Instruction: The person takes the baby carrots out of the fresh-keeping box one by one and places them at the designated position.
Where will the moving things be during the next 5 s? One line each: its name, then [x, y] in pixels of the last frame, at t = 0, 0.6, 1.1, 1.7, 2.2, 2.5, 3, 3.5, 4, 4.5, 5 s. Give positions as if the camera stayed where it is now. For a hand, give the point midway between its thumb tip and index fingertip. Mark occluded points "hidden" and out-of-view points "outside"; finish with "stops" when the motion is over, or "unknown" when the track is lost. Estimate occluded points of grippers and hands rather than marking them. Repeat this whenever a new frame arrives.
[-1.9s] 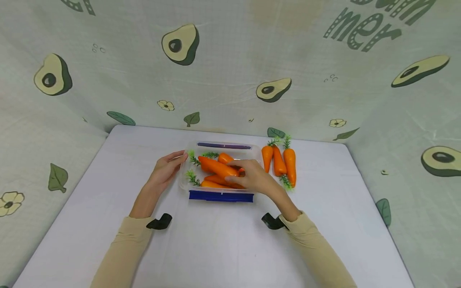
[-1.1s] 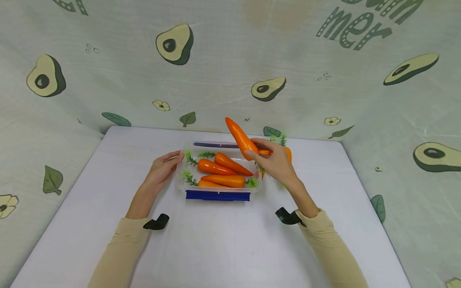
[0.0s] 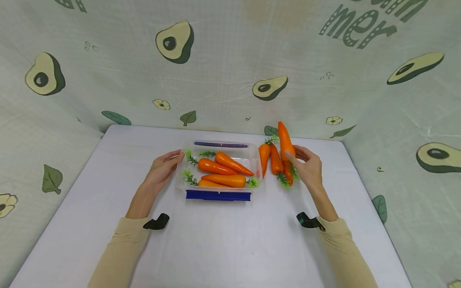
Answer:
orange toy carrot: [286, 143] [300, 154] [300, 161] stops
right hand: [292, 149] [306, 158] [308, 166] [307, 167] [305, 159] [296, 154] [276, 152] [251, 158] [234, 173] [232, 181] [231, 183]

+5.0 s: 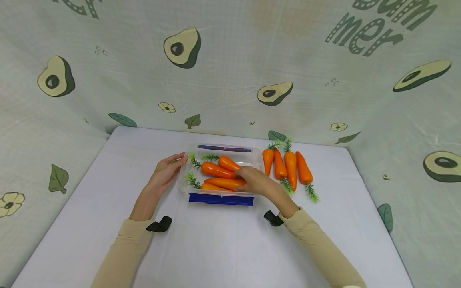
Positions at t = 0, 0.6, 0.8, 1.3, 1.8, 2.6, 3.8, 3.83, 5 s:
orange toy carrot: [228, 183] [227, 184] [228, 181] [234, 172] [248, 159] [279, 158] [285, 191] [285, 192] [281, 199]
right hand: [235, 187] [235, 186] [235, 185] [239, 176] [254, 166] [287, 168] [292, 197] [291, 198] [287, 205]

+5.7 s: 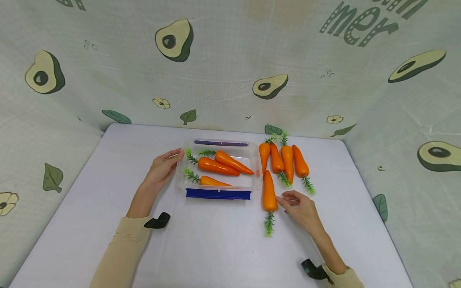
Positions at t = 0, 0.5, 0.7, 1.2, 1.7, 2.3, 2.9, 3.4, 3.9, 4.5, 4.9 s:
right hand: [282, 200] [280, 196] [279, 191] [269, 176] [251, 166] [229, 168] [217, 177] [216, 184] [217, 186] [216, 185] [217, 179]

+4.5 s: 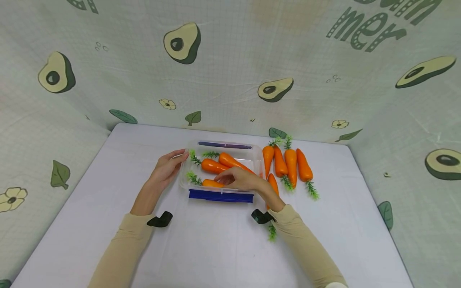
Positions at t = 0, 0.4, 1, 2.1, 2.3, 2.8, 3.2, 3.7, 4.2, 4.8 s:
orange toy carrot: [215, 184] [221, 178] [234, 167] [267, 161] [270, 165] [282, 176] [291, 191] [289, 203] [287, 208] [285, 210]
right hand: [219, 187] [220, 180] [233, 163] [272, 157] [277, 161] [292, 173] [301, 186] [296, 199] [292, 204] [293, 198]

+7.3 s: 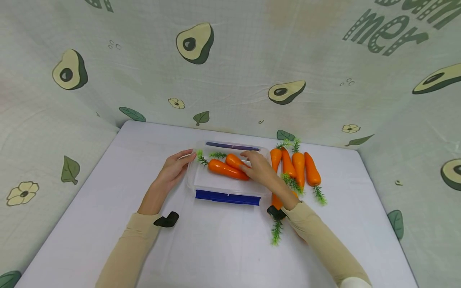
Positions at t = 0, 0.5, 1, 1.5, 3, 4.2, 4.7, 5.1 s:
orange toy carrot: [238, 163] [238, 163] [237, 163] [246, 162] [301, 169] [316, 198] [315, 206] [315, 207]
right hand: [240, 161] [238, 164] [238, 166] [245, 161] [304, 164] [320, 197] [317, 202] [317, 202]

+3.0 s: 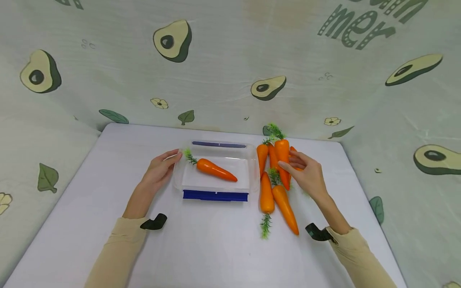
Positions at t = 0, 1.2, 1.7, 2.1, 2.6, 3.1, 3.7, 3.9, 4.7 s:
orange toy carrot: [284, 162] [299, 190] [298, 198] stops
right hand: [288, 159] [305, 190] [302, 194] [302, 195] [306, 187] [296, 175] [277, 161] [266, 156] [234, 157]

